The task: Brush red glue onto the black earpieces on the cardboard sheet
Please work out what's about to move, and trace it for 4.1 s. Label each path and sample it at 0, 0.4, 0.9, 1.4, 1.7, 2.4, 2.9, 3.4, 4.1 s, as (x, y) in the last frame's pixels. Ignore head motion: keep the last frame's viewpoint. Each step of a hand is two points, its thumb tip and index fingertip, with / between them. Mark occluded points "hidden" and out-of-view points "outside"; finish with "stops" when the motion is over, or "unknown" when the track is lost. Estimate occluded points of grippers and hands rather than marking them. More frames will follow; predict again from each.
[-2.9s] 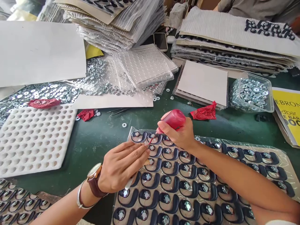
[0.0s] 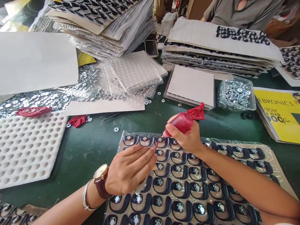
red glue squeeze bottle: (180, 124) (176, 128) (176, 126) (179, 123) (178, 123) (179, 123) (178, 124) (183, 126) (177, 138)
thin metal glue brush: (147, 166) (155, 166) (156, 164) (156, 164) (156, 164) (154, 163) (145, 156) (148, 174) (153, 186)
left hand: (151, 168)/(155, 159) (159, 168)/(163, 158) (158, 167)/(163, 158) (158, 167)/(163, 158) (158, 167)/(163, 157) (155, 163)/(163, 156) (150, 152)/(161, 150) (152, 169)/(160, 163) (156, 188)/(162, 174)
right hand: (165, 127)/(169, 131) (163, 131)/(167, 132) (163, 128)/(165, 132) (166, 126)/(167, 131) (165, 125)/(167, 131) (167, 123)/(171, 134) (166, 125)/(170, 135) (168, 132)/(173, 138) (163, 144)/(167, 141)

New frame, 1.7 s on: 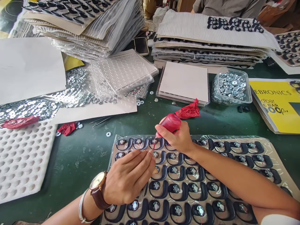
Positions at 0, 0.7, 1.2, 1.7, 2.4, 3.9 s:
red glue squeeze bottle: (170, 124) (171, 123) (170, 125) (174, 128) (170, 139) (173, 139)
thin metal glue brush: (148, 171) (146, 170) (136, 163) (139, 183) (146, 194) (135, 177)
left hand: (149, 174)/(156, 162) (147, 169)/(156, 160) (141, 158)/(152, 155) (143, 177)/(152, 168) (148, 196)/(156, 180) (139, 174)/(151, 172)
right hand: (156, 127)/(159, 133) (158, 125)/(164, 136) (157, 128)/(163, 137) (158, 136)/(165, 141) (155, 148)/(160, 144) (159, 143)/(163, 150)

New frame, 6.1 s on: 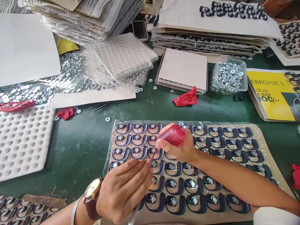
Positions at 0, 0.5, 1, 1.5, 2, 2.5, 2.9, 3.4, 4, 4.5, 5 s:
red glue squeeze bottle: (172, 136) (171, 133) (170, 133) (171, 135) (166, 139) (173, 153) (170, 152) (173, 147) (172, 148) (171, 154) (176, 164)
thin metal glue brush: (143, 187) (142, 188) (142, 187) (138, 180) (130, 170) (140, 210) (143, 211) (142, 209) (140, 209) (133, 197) outside
left hand: (144, 188)/(152, 174) (146, 186)/(153, 173) (145, 185)/(153, 173) (140, 177)/(151, 170) (139, 164)/(148, 162) (144, 209)/(151, 195) (143, 209)/(152, 194) (143, 209)/(152, 193) (146, 205)/(152, 193) (138, 192)/(150, 188) outside/(149, 213)
right hand: (157, 142)/(162, 141) (157, 138)/(160, 139) (156, 138)/(162, 143) (158, 139)/(162, 145) (151, 150)/(158, 148) (156, 164)/(163, 161) (154, 162)/(161, 160) (157, 154)/(161, 153) (158, 154)/(164, 161) (155, 163)/(161, 163) (157, 179)/(164, 175)

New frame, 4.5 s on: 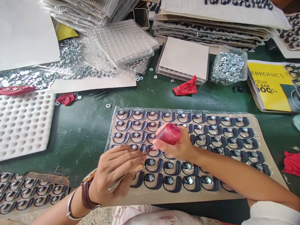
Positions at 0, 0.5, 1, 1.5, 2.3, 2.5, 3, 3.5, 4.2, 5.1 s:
red glue squeeze bottle: (168, 135) (173, 141) (166, 152) (169, 147) (171, 150) (172, 150) (169, 155) (171, 156) (169, 175) (172, 168)
thin metal glue brush: (131, 169) (133, 204) (140, 207) (139, 206) (134, 208) (131, 203) (125, 189) (127, 219) outside outside
left hand: (136, 167)/(147, 163) (137, 199)/(146, 185) (141, 208)/(148, 191) (141, 206)/(148, 190) (141, 204)/(149, 191) (137, 198)/(148, 190) (135, 183)/(144, 182) (135, 206)/(145, 198) outside/(147, 214) outside/(147, 216)
right hand: (152, 143)/(159, 144) (154, 153)/(161, 152) (150, 163)/(159, 159) (153, 155)/(160, 152) (155, 156)/(160, 156) (155, 156)/(160, 156) (152, 168)/(161, 164) (154, 175)/(163, 174) (151, 189)/(160, 183) (155, 177)/(160, 177)

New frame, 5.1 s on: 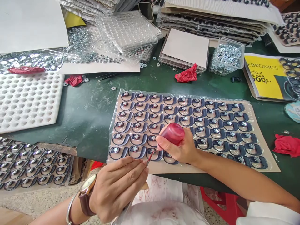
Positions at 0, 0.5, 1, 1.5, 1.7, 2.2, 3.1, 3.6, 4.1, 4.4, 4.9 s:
red glue squeeze bottle: (172, 134) (170, 137) (177, 134) (202, 143) (195, 144) (197, 143) (198, 141) (197, 146) (199, 150) (198, 151) (205, 127)
thin metal glue brush: (136, 186) (129, 176) (127, 175) (160, 197) (164, 191) (164, 189) (163, 187) (157, 171) (156, 164) (156, 163) (162, 176)
left hand: (143, 183)/(148, 174) (137, 171)/(148, 169) (136, 167)/(148, 167) (165, 194)/(168, 182) (170, 187)/(172, 177) (170, 186)/(172, 175) (172, 183)/(174, 176) (164, 165)/(175, 166) (162, 161)/(173, 162) (163, 160)/(173, 162) (169, 171)/(176, 165)
right hand: (156, 140)/(160, 144) (155, 145)/(158, 143) (169, 155)/(169, 151) (184, 151)/(187, 143) (179, 153)/(183, 146) (181, 150)/(187, 149) (183, 145)/(186, 145) (182, 156)/(185, 151) (182, 162)/(187, 152) (181, 162)/(186, 153) (188, 135)/(192, 131)

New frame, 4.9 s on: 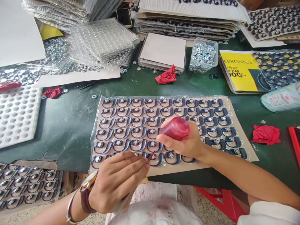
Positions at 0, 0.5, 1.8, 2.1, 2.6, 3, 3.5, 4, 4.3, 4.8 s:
red glue squeeze bottle: (174, 129) (166, 132) (169, 125) (171, 126) (167, 131) (189, 117) (169, 109) (163, 115) (166, 113) (163, 112)
thin metal glue brush: (134, 183) (138, 178) (138, 171) (137, 171) (132, 160) (138, 165) (139, 155) (141, 153) (141, 152) (140, 151)
left hand: (141, 177)/(149, 170) (143, 173)/(150, 163) (142, 166)/(149, 159) (141, 166)/(149, 159) (138, 156)/(148, 154) (140, 164)/(151, 159) (144, 153)/(149, 146) (145, 150)/(150, 144) stops
right hand: (158, 139)/(164, 134) (152, 142)/(158, 138) (155, 130)/(159, 136) (156, 130)/(160, 137) (153, 139)/(159, 139) (176, 125)/(176, 128) (155, 117)/(160, 119) (151, 121)/(156, 120) (153, 118)/(158, 119) (151, 118)/(155, 118)

